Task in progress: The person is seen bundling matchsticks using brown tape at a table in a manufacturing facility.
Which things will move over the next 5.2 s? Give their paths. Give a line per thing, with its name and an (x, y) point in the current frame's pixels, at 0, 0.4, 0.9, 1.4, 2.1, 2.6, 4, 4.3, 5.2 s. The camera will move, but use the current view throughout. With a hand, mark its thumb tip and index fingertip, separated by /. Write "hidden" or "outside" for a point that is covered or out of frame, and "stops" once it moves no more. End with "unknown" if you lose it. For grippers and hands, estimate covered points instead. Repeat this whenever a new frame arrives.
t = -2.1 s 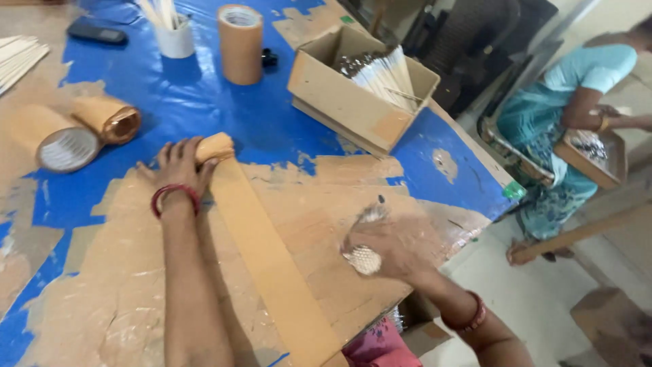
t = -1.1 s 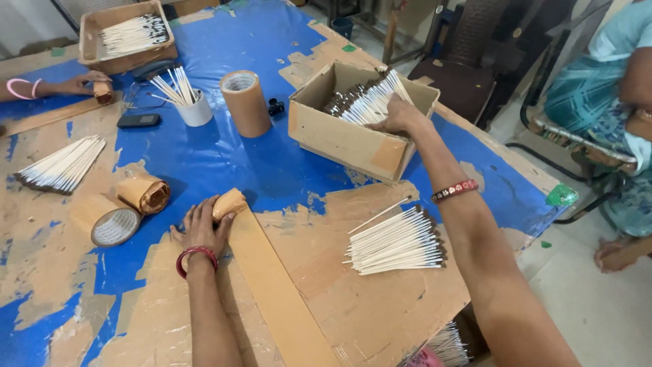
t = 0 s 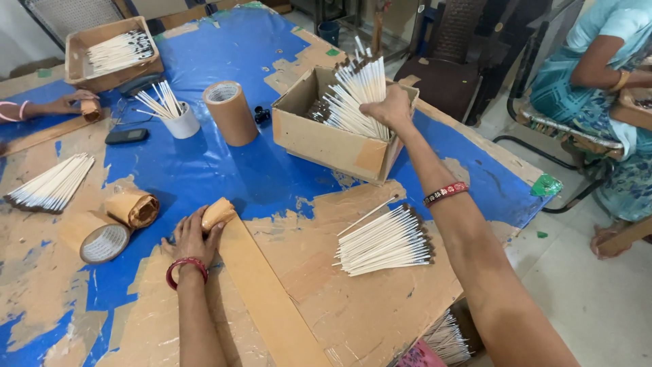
bundle of dark-tipped matchsticks: (365, 94) (416, 88) (490, 172) (408, 312) (281, 207) (210, 213) (256, 337) outside (229, 260)
small brown tape roll with unrolled strip: (218, 213) (218, 208) (222, 199) (231, 198) (231, 194) (230, 191) (230, 188) (232, 196) (230, 194)
left hand: (223, 223)/(205, 208) (223, 219)/(207, 201) (225, 213)/(211, 193) (232, 212)/(219, 192) (230, 206)/(218, 184) stops
right hand: (364, 109)/(377, 104) (397, 100)/(404, 91) (449, 169)/(466, 159) (360, 313)/(373, 291) (305, 204)/(299, 190) (191, 192)/(203, 187) (264, 333)/(278, 324) outside (209, 242)/(221, 241)

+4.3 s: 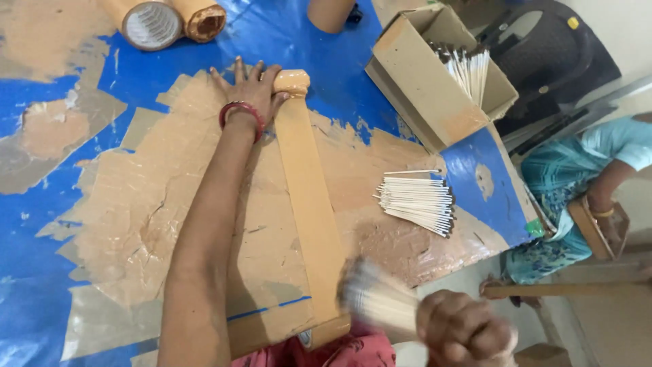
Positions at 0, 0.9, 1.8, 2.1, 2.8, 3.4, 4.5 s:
bundle of dark-tipped matchsticks: (402, 308) (313, 153) (336, 236) (407, 334) (333, 161) (323, 72) (359, 265)
left hand: (287, 93)/(277, 67) (287, 90)/(280, 61) (285, 88)/(277, 61) (283, 94)/(275, 67) (286, 90)/(278, 62) (283, 86)/(277, 57) (285, 89)/(288, 56)
right hand: (424, 337)/(452, 337) (295, 126)/(311, 130) (352, 230)/(355, 216) (417, 343)/(432, 344) (332, 147)/(344, 140) (304, 54)/(322, 56) (381, 265)/(387, 257)

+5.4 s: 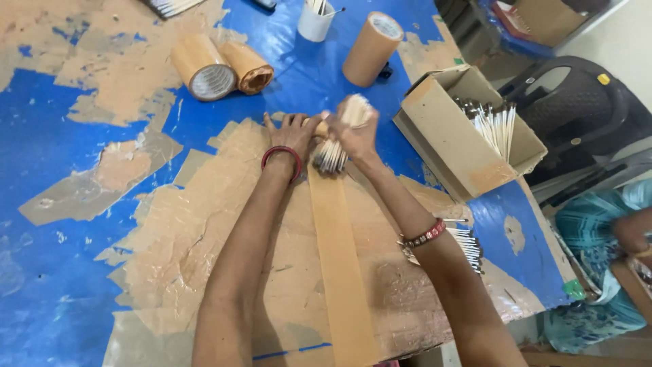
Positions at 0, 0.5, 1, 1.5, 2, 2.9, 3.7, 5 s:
bundle of dark-tipped matchsticks: (342, 135) (364, 292) (400, 336) (350, 188) (341, 133) (423, 353) (340, 140) (423, 291)
small brown tape roll with unrolled strip: (322, 128) (324, 132) (324, 134) (323, 128) (316, 126) (321, 133) (318, 131) (336, 134)
left hand: (317, 138)/(320, 118) (315, 144)/(317, 122) (315, 141)/(317, 118) (315, 139)/(313, 115) (317, 136)/(319, 113) (312, 146)/(310, 122) (315, 140)/(316, 119) (331, 147)/(339, 132)
right hand: (329, 114)/(342, 114) (388, 286)/(382, 272) (399, 328)/(407, 336) (340, 172)/(354, 166) (328, 107)/(341, 106) (461, 363)/outside (329, 113)/(342, 116) (415, 300)/(415, 306)

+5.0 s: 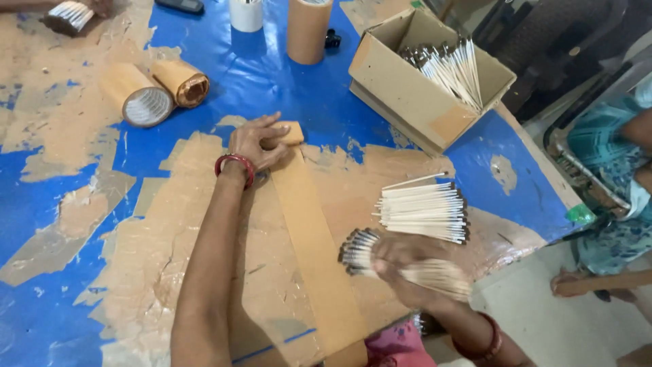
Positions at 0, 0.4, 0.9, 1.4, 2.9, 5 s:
bundle of dark-tipped matchsticks: (402, 265) (358, 204) (347, 158) (361, 167) (390, 177) (390, 177)
small brown tape roll with unrolled strip: (285, 134) (296, 154) (278, 183) (288, 207) (356, 316) (309, 173)
left hand: (284, 148)/(288, 131) (297, 129)/(285, 147) (273, 164)/(268, 160) (287, 213)/(284, 194) (364, 329)/(358, 293) (311, 181)/(300, 161)
right hand: (379, 276)/(385, 283) (331, 199)/(347, 205) (328, 174)/(321, 151) (313, 188)/(305, 153) outside unknown

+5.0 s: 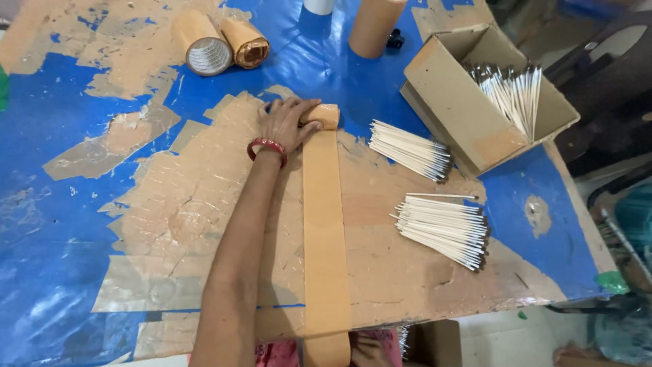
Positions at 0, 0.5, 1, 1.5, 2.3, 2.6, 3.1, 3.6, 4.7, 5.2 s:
bundle of dark-tipped matchsticks: (442, 228) (442, 228) (425, 215) (452, 223) (397, 198) (400, 256) (330, 208) (314, 133) (341, 281) (354, 128)
small brown tape roll with unrolled strip: (322, 116) (325, 112) (327, 110) (330, 108) (325, 98) (325, 100) (312, 114) (305, 115) (308, 115) (310, 112)
left hand: (321, 125)/(317, 101) (323, 124)/(324, 97) (322, 122)/(322, 94) (327, 120)/(325, 93) (322, 108)/(319, 79) (320, 111)/(319, 81) (309, 126)/(307, 99) (301, 128)/(302, 102) stops

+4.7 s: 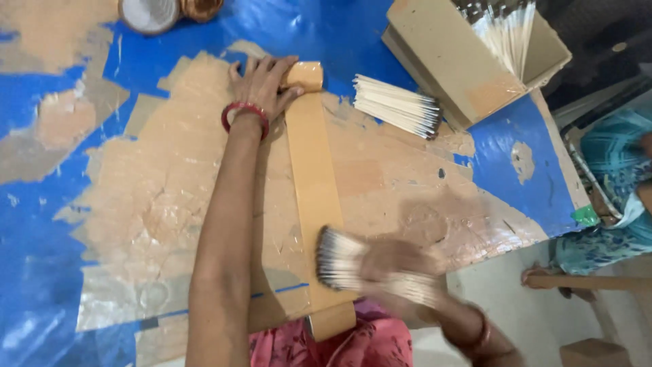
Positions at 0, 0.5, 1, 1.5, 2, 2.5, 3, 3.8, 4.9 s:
bundle of dark-tipped matchsticks: (372, 270) (375, 98) (329, 107) (368, 47) (357, 34) (360, 70) (390, 117) (329, 229) (317, 267)
right hand: (371, 278)/(385, 273) (317, 126)/(321, 127) (320, 62)/(336, 56) (345, 27)/(361, 31) outside/(348, 7) (338, 45)/(350, 50) (362, 109)/(365, 108) (304, 235)/(311, 211) (300, 290)/(293, 280)

